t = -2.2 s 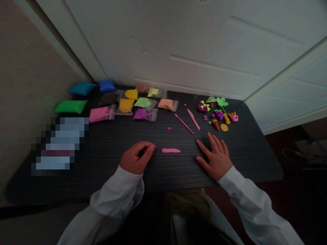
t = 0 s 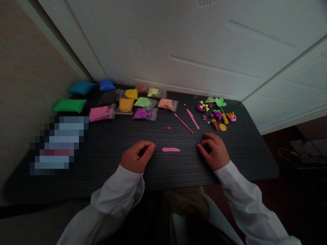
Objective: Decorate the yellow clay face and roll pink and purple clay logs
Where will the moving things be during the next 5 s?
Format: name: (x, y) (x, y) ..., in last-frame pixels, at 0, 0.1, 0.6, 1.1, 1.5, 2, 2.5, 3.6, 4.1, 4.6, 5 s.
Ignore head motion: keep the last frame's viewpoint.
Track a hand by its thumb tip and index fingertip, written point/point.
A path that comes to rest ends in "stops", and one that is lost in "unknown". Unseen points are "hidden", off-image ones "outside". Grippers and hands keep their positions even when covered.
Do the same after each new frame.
right hand: (200, 146)/(202, 145) (201, 148)/(203, 144) (201, 153)/(201, 138) (193, 158)/(197, 139) (196, 154)/(199, 138) (193, 155)/(197, 138) (199, 152)/(202, 138) (199, 150)/(202, 136) (200, 151)/(202, 138) (197, 156)/(197, 142) (199, 153)/(200, 139)

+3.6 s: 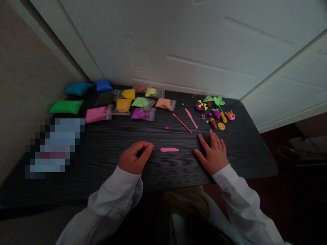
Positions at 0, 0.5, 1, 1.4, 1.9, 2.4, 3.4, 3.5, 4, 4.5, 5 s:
right hand: (198, 149)/(201, 135) (199, 151)/(200, 137) (196, 155)/(196, 141) (198, 152)/(198, 138) (200, 150)/(202, 138) (201, 145)/(201, 144) (195, 153)/(196, 139) (195, 154)/(195, 139) (197, 154)/(197, 139) (195, 157)/(195, 141) (197, 155)/(198, 139)

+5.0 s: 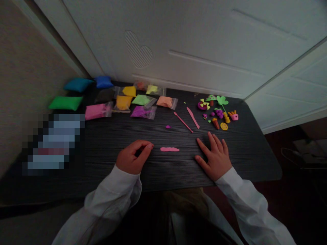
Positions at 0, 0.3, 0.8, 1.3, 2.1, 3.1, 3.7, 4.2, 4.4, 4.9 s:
thin purple clay log: hidden hidden (203, 140) (199, 140) (203, 141) (200, 142) (173, 164) (178, 165) stops
left hand: (152, 146)/(153, 147) (152, 147)/(153, 147) (152, 146)/(153, 146) (152, 147)/(153, 147) (152, 146)/(152, 147) (150, 146)/(150, 144) (162, 175)/(167, 166) (172, 177)/(175, 165) stops
right hand: (198, 156)/(199, 140) (198, 156)/(200, 139) (202, 153)/(204, 139) (199, 155)/(200, 140) (203, 152)/(209, 135) (204, 145)/(204, 143) (180, 167)/(178, 164) (187, 168)/(185, 162) (187, 168)/(185, 161) (180, 176)/(176, 163)

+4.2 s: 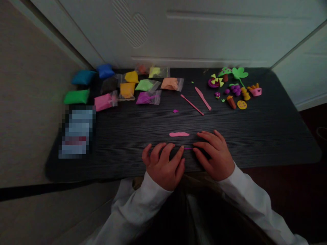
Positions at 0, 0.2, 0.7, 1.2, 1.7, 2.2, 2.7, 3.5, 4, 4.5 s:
right hand: (197, 152)/(195, 146) (198, 151)/(195, 145) (191, 160)/(185, 147) (190, 161)/(184, 149) (188, 162)/(183, 149) (190, 161)/(185, 149) (192, 161)/(186, 149) (194, 158)/(190, 149) (196, 157)/(192, 150) (193, 157)/(189, 150)

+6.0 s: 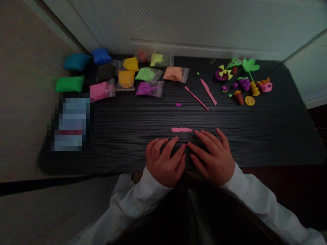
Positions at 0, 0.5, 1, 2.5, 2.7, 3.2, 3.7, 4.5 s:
right hand: (194, 157)/(189, 145) (193, 158)/(188, 147) (195, 156)/(191, 146) (196, 156)/(191, 147) (194, 158)/(189, 148) (195, 151)/(191, 143) stops

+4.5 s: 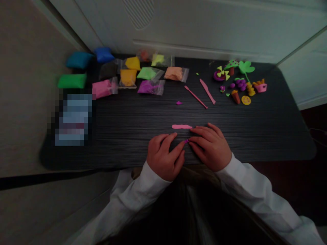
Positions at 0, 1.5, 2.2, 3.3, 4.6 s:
thin purple clay log: (187, 141) (188, 151) (187, 143) (184, 143) (178, 144)
right hand: (193, 145)/(189, 140) (195, 155)/(194, 151) (197, 145)/(193, 141) (189, 156)/(183, 145) (189, 156)/(182, 145)

